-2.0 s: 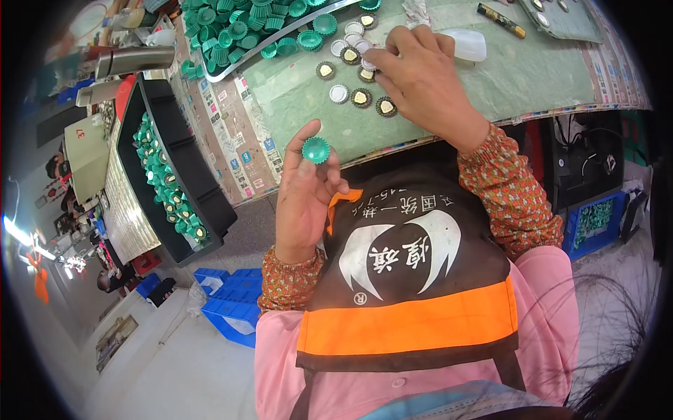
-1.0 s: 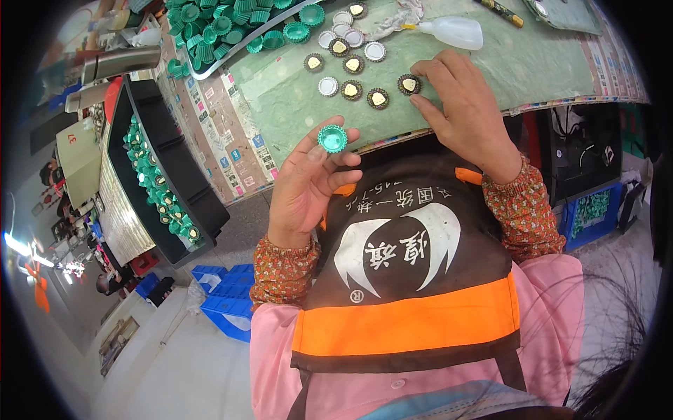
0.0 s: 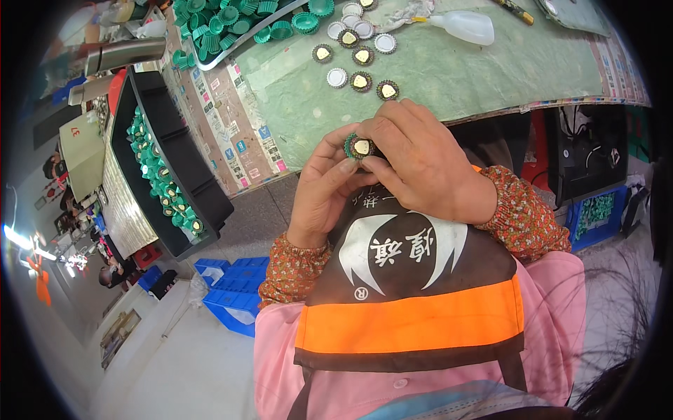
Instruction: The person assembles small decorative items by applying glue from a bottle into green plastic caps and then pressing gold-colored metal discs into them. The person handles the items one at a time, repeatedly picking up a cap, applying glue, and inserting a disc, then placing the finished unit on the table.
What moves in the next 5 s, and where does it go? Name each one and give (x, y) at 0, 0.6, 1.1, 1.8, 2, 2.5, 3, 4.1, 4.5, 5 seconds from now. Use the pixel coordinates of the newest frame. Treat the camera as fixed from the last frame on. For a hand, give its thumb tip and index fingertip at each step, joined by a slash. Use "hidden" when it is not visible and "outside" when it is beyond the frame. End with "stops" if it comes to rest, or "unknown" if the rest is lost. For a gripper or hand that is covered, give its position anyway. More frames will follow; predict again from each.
glue bottle with yellow nozzle: (465, 26) (465, 26) (465, 26) (465, 26) (465, 26) (465, 26) (454, 23) (393, 122) (424, 108) (418, 166)
green fluted plastic cap: (353, 146) (359, 151) (361, 151) (362, 158) (363, 160) (190, 160) hidden hidden hidden hidden
dark disc with gold center: (362, 147) (365, 151) (359, 156) (363, 162) (366, 164) hidden hidden hidden hidden hidden
green fluted plastic cap: hidden hidden hidden hidden hidden hidden hidden (389, 149) (353, 131) (350, 138)
left hand: (353, 158)/(355, 125) (359, 165)/(362, 131) (356, 158)/(357, 140) (363, 161)/(362, 149) (367, 160)/(366, 150) (184, 175)/(191, 147) (291, 52)/(286, 36) (377, 140)/(381, 114) (339, 141)/(355, 105) (341, 149)/(352, 113)
right hand: (377, 160)/(364, 132) (380, 162)/(375, 143) (378, 163)/(378, 141) (371, 163)/(382, 157) (374, 162)/(384, 158) (425, 77)/(427, 66) (460, 37)/(457, 4) (396, 140)/(383, 105) (416, 129)/(409, 86) (405, 177)/(407, 151)

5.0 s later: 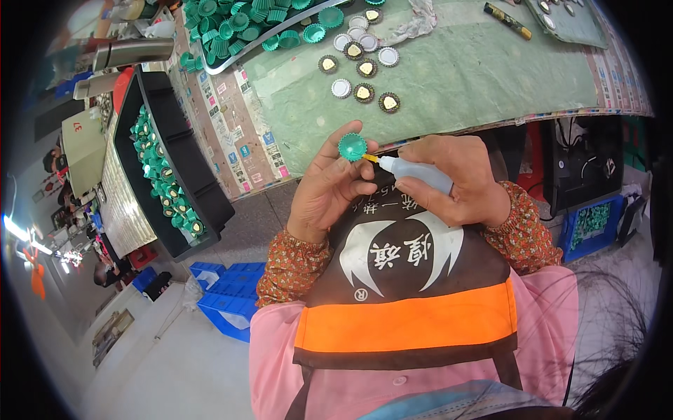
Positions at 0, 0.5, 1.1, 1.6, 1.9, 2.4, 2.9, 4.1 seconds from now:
glue bottle with yellow nozzle: (416, 174) (413, 178) (429, 155) (418, 161) (408, 170) (417, 157) (465, 48) (464, 42)
green fluted plastic cap: (352, 147) (359, 153) (353, 158) (343, 158) (344, 161) (340, 161) (324, 146) (337, 143)
left hand: (343, 157)/(354, 123) (350, 163)/(359, 127) (335, 158)/(365, 148) (338, 164)/(343, 144) (346, 169)/(342, 147) (352, 176)/(333, 146) (335, 162)/(312, 131) (328, 154)/(334, 122)
right hand: (404, 185)/(407, 160) (403, 186)/(404, 164) (417, 161)/(421, 141) (405, 171)/(413, 149) (393, 181)/(401, 155) (406, 167)/(408, 142) (463, 48)/(464, 33) (446, 99)/(446, 83)

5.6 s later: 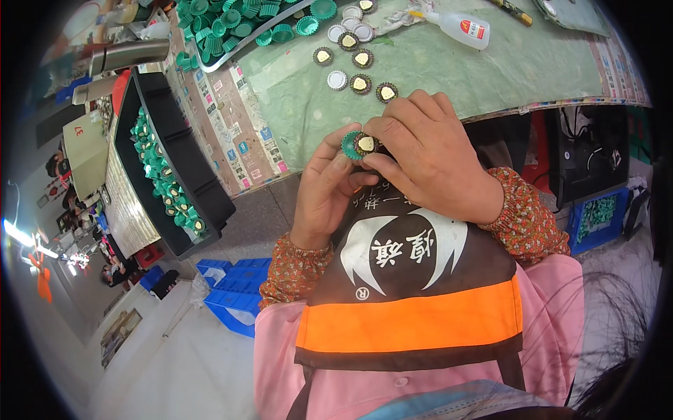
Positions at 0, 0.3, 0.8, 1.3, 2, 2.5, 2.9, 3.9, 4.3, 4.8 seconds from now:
glue bottle with yellow nozzle: (462, 28) (462, 28) (462, 28) (462, 28) (462, 28) (462, 28) (462, 28) (462, 38) (392, 89) (407, 98)
green fluted plastic cap: (353, 145) (354, 148) (356, 149) (357, 151) (363, 150) (361, 149) (364, 154) hidden hidden hidden
green fluted plastic cap: (282, 34) (282, 34) (282, 34) (282, 34) (282, 34) (282, 34) (282, 34) (282, 40) (361, 104) (355, 122)
left hand: (341, 152)/(354, 125) (343, 155)/(357, 128) (348, 158)/(359, 131) (354, 160)/(359, 132) (358, 155)/(366, 136) (354, 152)/(362, 142) (362, 155)/(361, 147) (281, 40)/(276, 30) (361, 106)/(359, 91) (348, 128)/(357, 103)
right hand: (380, 157)/(374, 131) (380, 162)/(377, 141) (384, 166)/(379, 147) (380, 175)/(376, 154) (375, 162)/(385, 152) (372, 153)/(384, 155) (374, 156)/(384, 153) (461, 44)/(461, 15) (374, 107)/(382, 80) (395, 112)/(398, 82)

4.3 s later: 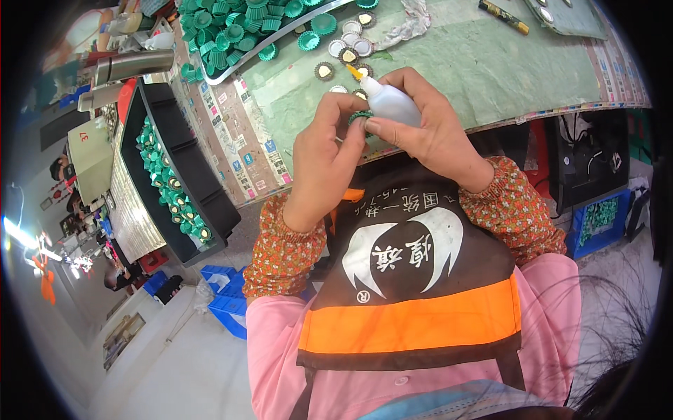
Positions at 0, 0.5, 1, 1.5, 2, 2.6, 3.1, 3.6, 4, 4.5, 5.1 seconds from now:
glue bottle with yellow nozzle: (391, 104) (405, 114) (413, 172) (405, 179) (408, 178) (407, 177) (429, 154) (461, 75) (451, 49) (460, 44) (460, 44)
green fluted plastic cap: (361, 120) (356, 137) (348, 145) (354, 150) (358, 155) (358, 160) (334, 161) (333, 162) (321, 153) (328, 151) (344, 154)
left hand: (361, 121)/(359, 106) (349, 142)/(358, 116) (336, 155)/(348, 120) (346, 159)/(352, 127) (347, 162)/(361, 139) (349, 167)/(359, 150) (341, 174)/(322, 147) (341, 174)/(322, 150) (324, 168)/(311, 135) (330, 166)/(321, 132) (333, 166)/(345, 134)
right hand: (374, 122)/(381, 95) (394, 127)/(397, 97) (401, 181)/(403, 154) (390, 191)/(397, 164) (393, 187)/(405, 167) (394, 184)/(407, 165) (413, 167)/(422, 142) (451, 83)/(455, 59) (453, 53)/(455, 32) (375, 49)/(368, 40) (448, 93)/(437, 82)

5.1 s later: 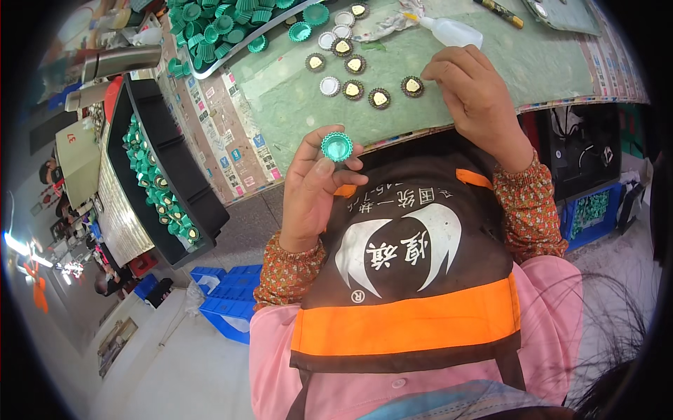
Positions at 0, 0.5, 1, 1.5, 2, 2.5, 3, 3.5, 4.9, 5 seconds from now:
glue bottle with yellow nozzle: (454, 33) (454, 33) (454, 33) (454, 33) (454, 33) (454, 33) (454, 33) (454, 33) (396, 107) (395, 117)
green fluted plastic cap: (336, 146) (346, 146) (348, 151) (351, 154) (353, 157) (359, 160) (359, 161) (249, 148) hidden hidden
dark disc with gold center: (412, 86) (411, 88) (361, 151) (360, 158) (358, 161) (359, 166) (361, 164) hidden hidden hidden
green fluted plastic cap: (258, 44) (258, 44) (258, 44) (258, 44) (258, 44) (258, 44) (258, 44) (258, 44) (376, 141) (379, 151)
left hand: (325, 158)/(337, 127) (333, 155)/(346, 126) (339, 158)/(351, 130) (346, 164)/(355, 133) (352, 163)/(359, 138) (357, 164)/(355, 150) (357, 162)/(355, 151) (240, 160)/(246, 140) (361, 140)/(362, 125) (359, 143)/(368, 130)
right hand: (443, 84)/(432, 72) (421, 98)/(416, 77) (375, 164)/(366, 138) (375, 170)/(364, 143) (370, 174)/(372, 157) (373, 168)/(378, 159) (375, 155)/(380, 158) (385, 127)/(387, 119) (381, 132)/(382, 112) (382, 141)/(380, 118)

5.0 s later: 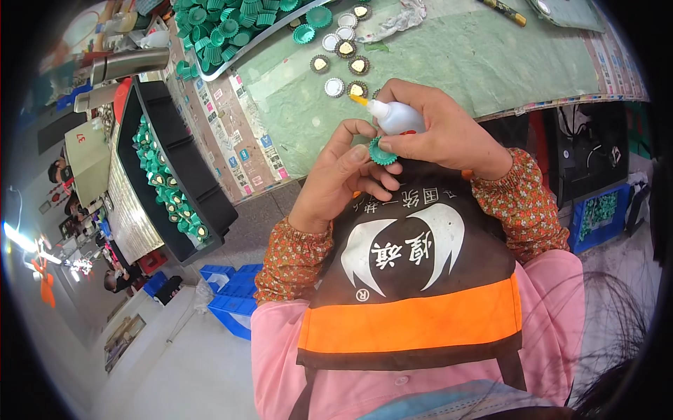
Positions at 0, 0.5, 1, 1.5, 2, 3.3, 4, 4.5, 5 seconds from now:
glue bottle with yellow nozzle: (397, 118) (404, 122) (415, 168) (410, 177) (417, 165) (418, 153) (454, 40) (458, 43) (458, 43)
green fluted plastic cap: (383, 151) (369, 147) (354, 140) (357, 147) (357, 153) (339, 160) (330, 146) (335, 144) (339, 148)
dark disc with gold center: (382, 99) (382, 99) (382, 99) (382, 99) (382, 99) (382, 99) (382, 99) (382, 99) (398, 98)
left hand: (362, 144)/(372, 131) (351, 153)/(370, 120) (341, 152)/(357, 119) (348, 158)/(357, 122) (336, 158)/(364, 141) (349, 172)/(328, 151) (334, 161)/(320, 129) (337, 158)/(327, 126) (332, 160)/(337, 131)
right hand: (385, 142)/(383, 119) (402, 136)/(399, 102) (406, 178)/(403, 148) (404, 184)/(403, 162) (408, 173)/(411, 152) (414, 164)/(412, 139) (456, 43)/(455, 27) (394, 111)/(395, 89) (411, 105)/(406, 83)

